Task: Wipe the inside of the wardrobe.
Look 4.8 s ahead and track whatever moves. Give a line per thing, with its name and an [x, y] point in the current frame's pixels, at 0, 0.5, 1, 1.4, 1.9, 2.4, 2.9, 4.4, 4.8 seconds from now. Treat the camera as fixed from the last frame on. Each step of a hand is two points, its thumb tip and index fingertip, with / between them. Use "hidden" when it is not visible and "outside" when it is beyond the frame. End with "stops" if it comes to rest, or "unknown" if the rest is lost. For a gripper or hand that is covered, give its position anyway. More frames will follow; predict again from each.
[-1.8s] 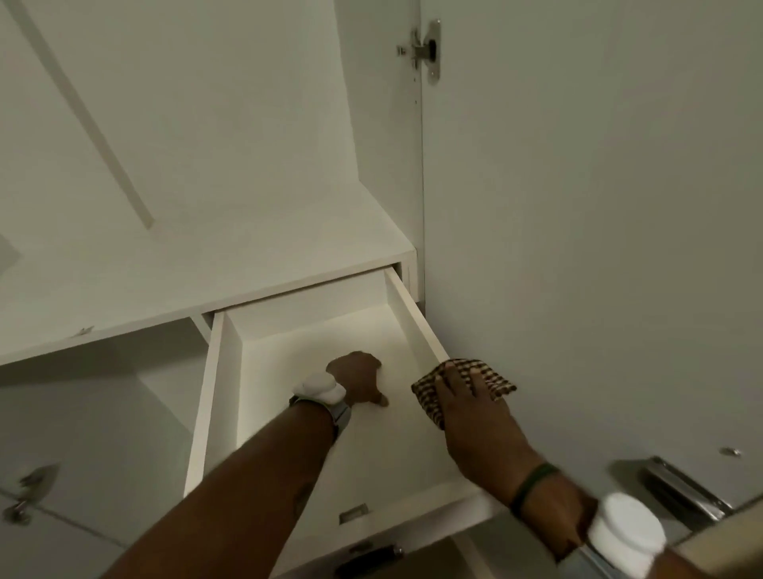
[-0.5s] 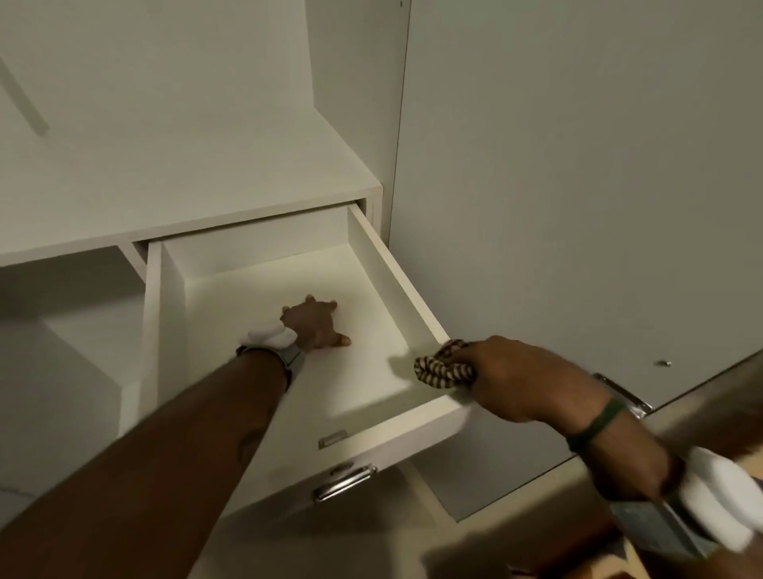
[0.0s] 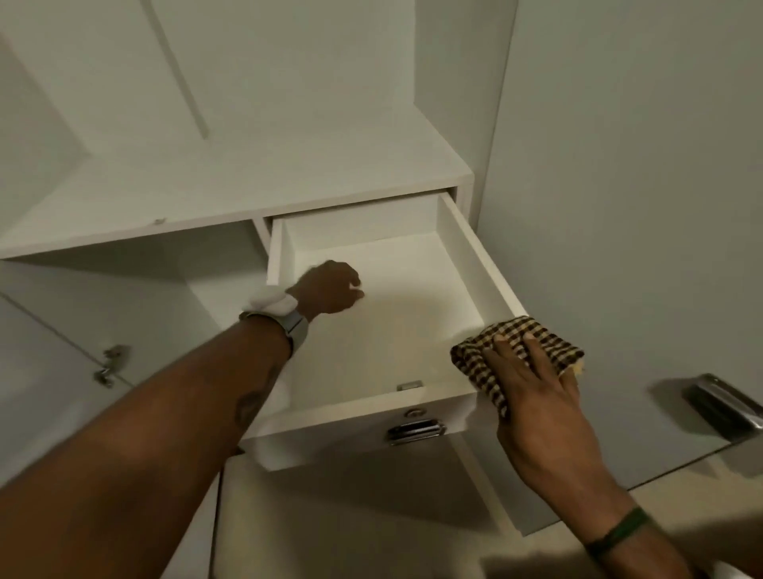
brown checkered cloth: [510, 352] [491, 348] [371, 401] [468, 375] [323, 413] [228, 422] [258, 357] [266, 226] [297, 249]
left hand: [363, 291]/[356, 285] [292, 308]/[291, 283] [294, 311]/[300, 294] [294, 313]/[295, 296] [284, 303]/[265, 286] [252, 287]/[279, 308] [271, 290]/[292, 302] [271, 294]/[268, 295] [256, 247]/[268, 252]
right hand: [518, 427]/[489, 357] [505, 408]/[484, 337] [368, 448]/[348, 384] [445, 416]/[447, 366] [321, 474]/[310, 398] [227, 443]/[202, 403] [271, 380]/[246, 357] [277, 235]/[268, 222] [297, 240]/[294, 245]

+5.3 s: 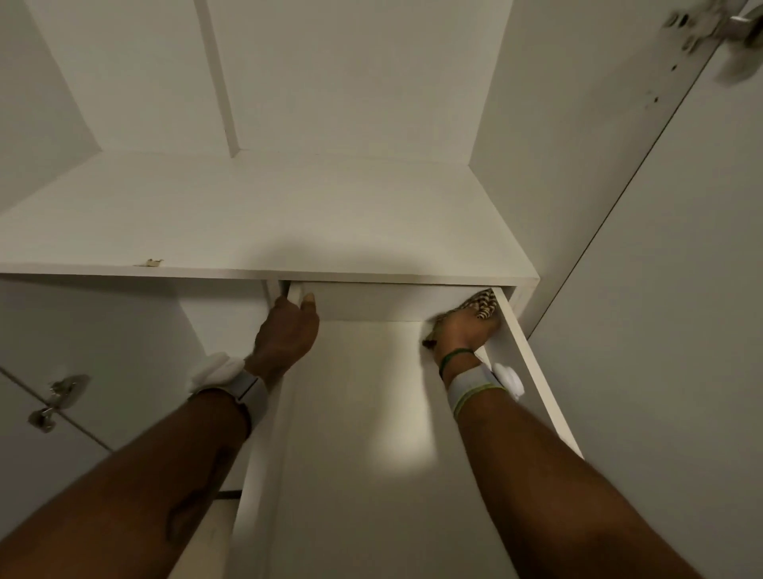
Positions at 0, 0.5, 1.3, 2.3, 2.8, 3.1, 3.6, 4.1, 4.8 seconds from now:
brown checkered cloth: [475, 309] [421, 301] [317, 297] [305, 306] [285, 420] [268, 530] [248, 557] [431, 402] [482, 313]
left hand: [309, 294]/[287, 306] [301, 302]/[287, 305] [288, 308]/[297, 307] [283, 311]/[296, 309] [283, 324]/[288, 323] [276, 341]/[286, 339] [278, 339]/[289, 346] [372, 384]/[364, 356] [441, 435]/[417, 357]
right hand: [469, 309]/[478, 309] [417, 305]/[435, 297] [307, 298]/[307, 298] [309, 305]/[289, 313] [289, 389]/[279, 396] [246, 494]/[268, 490] outside [437, 398]/[421, 388] [467, 351]/[472, 307]

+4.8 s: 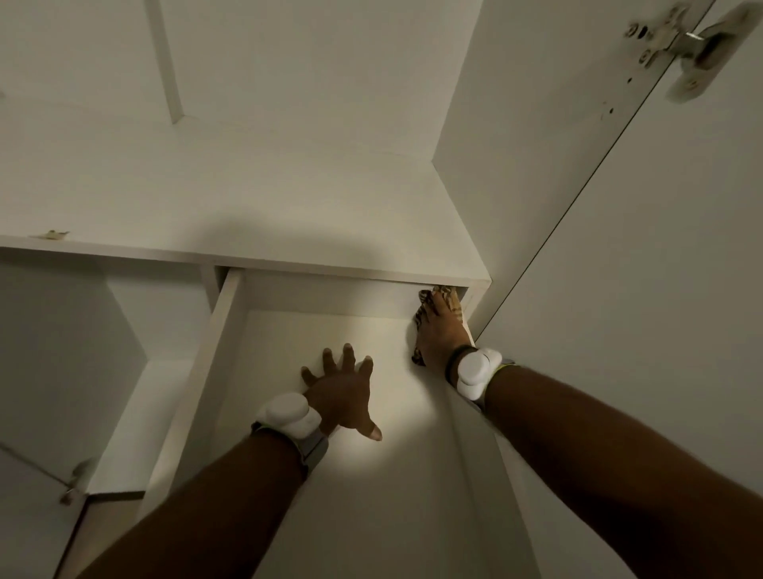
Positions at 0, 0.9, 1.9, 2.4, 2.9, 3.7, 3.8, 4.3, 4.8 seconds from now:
brown checkered cloth: [434, 313] [493, 509] [417, 352] [420, 306] [278, 283] [381, 309] [411, 305] [277, 302] [374, 322]
left hand: [382, 438]/[364, 356] [346, 530]/[351, 408] [336, 457]/[320, 407] [244, 308]/[238, 294] [235, 301]/[226, 274] [227, 314]/[225, 279] [228, 315]/[225, 280] [234, 312]/[227, 279] [232, 321]/[229, 284]
right hand: [415, 351]/[424, 306] outside/[486, 559] [415, 337]/[417, 354] [439, 297]/[444, 302] [254, 276]/[263, 272] [382, 309]/[391, 306] [412, 312]/[417, 307] [264, 330]/[264, 323] [349, 347]/[352, 324]

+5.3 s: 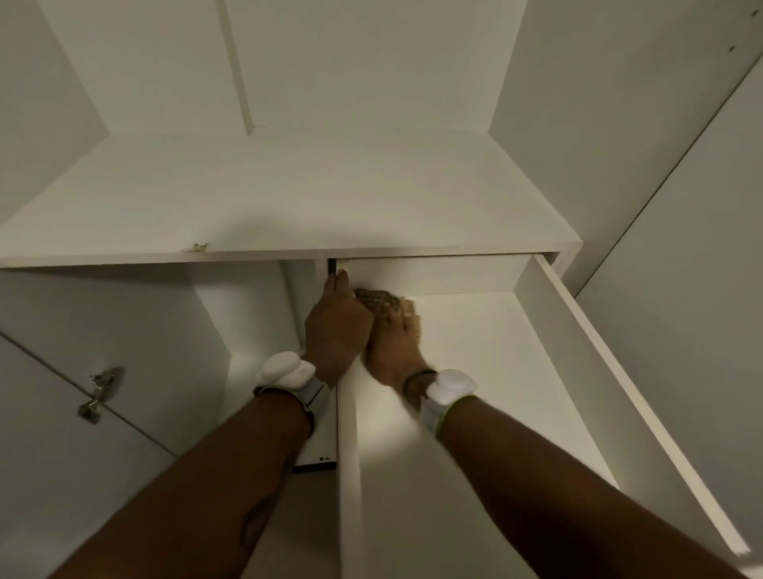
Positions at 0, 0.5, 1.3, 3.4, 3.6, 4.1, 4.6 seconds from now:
brown checkered cloth: [389, 309] [499, 309] [519, 337] [465, 479] [589, 483] [385, 522] [568, 525]
left hand: [352, 298]/[341, 268] [349, 306]/[337, 281] [363, 354]/[339, 322] [366, 386]/[345, 340] [368, 418]/[353, 361] [367, 405]/[351, 359] [362, 411]/[347, 360]
right hand: [372, 345]/[364, 310] [482, 336]/[486, 308] [483, 361]/[501, 334] [466, 548]/[462, 504] [553, 512]/[569, 484] [393, 550]/[405, 530] [578, 542]/[589, 521]

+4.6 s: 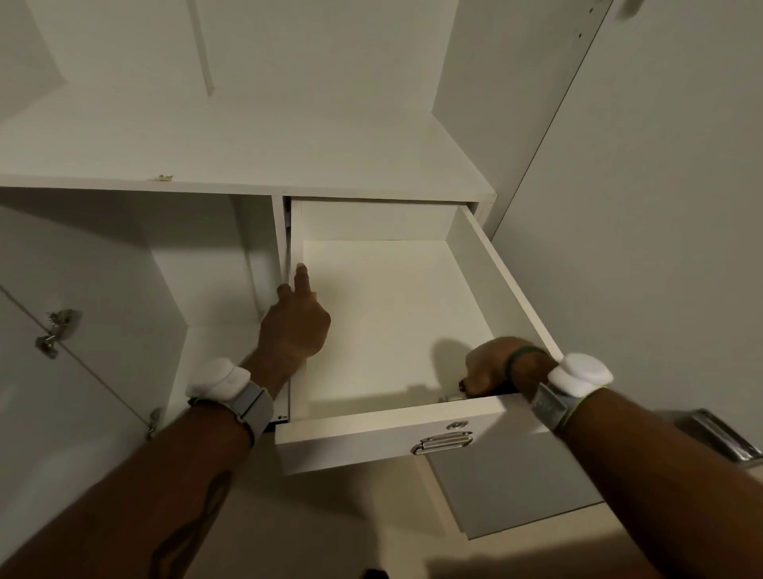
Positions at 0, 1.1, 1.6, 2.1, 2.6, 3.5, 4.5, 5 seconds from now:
brown checkered cloth: [466, 387] [360, 405] [387, 415] [354, 402] [411, 385] hidden [540, 379] [409, 392]
left hand: [309, 305]/[297, 267] [311, 298]/[298, 265] [311, 302]/[296, 266] [311, 307]/[300, 268] [407, 366]/[396, 323] [413, 387]/[397, 322] [350, 318]/[337, 301] [307, 341]/[320, 331]
right hand: [471, 394]/[482, 385] [344, 410]/[353, 420] [354, 404]/[382, 430] [317, 411]/[322, 405] [413, 382]/[416, 393] [487, 378]/[489, 387] [559, 401]/[543, 370] [405, 440]/[390, 397]

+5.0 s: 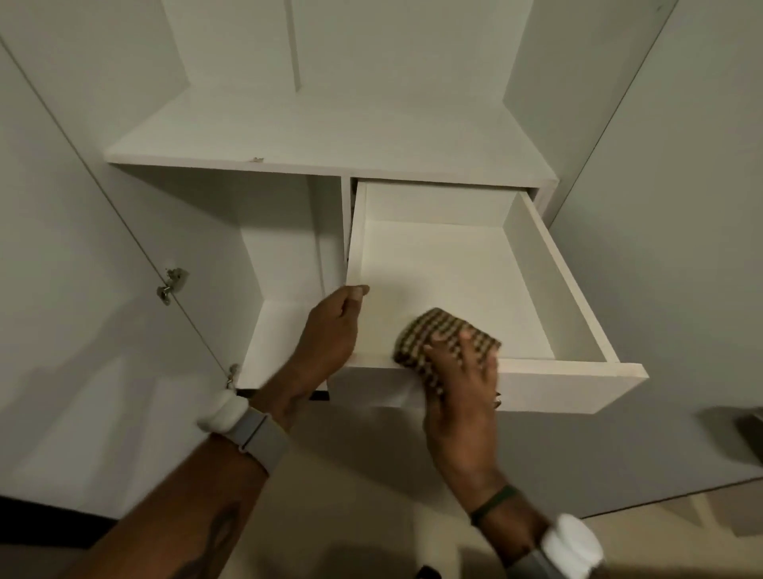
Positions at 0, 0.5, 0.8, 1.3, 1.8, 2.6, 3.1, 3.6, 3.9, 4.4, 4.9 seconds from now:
brown checkered cloth: [441, 343] [395, 386] [407, 389] [450, 406] [704, 389] [550, 227] [557, 240] [524, 280] [316, 210] [343, 201] [315, 342]
left hand: [357, 291]/[369, 286] [339, 307]/[361, 300] [346, 311]/[360, 298] [352, 316]/[365, 301] [464, 320]/[454, 321] [492, 372]/[485, 303] [491, 369]/[486, 301] [449, 318]/[437, 296] [390, 313]/[388, 325] [377, 307]/[376, 322] [240, 306]/[273, 307]
right hand: [434, 384]/[423, 344] [408, 432]/[383, 392] [397, 432]/[394, 395] [429, 430]/[428, 414] [701, 405]/[721, 387] [551, 214]/[545, 222] [538, 241]/[545, 242] [517, 265]/[516, 268] [343, 219]/[312, 209] [334, 231]/[343, 215] [307, 336]/[322, 332]

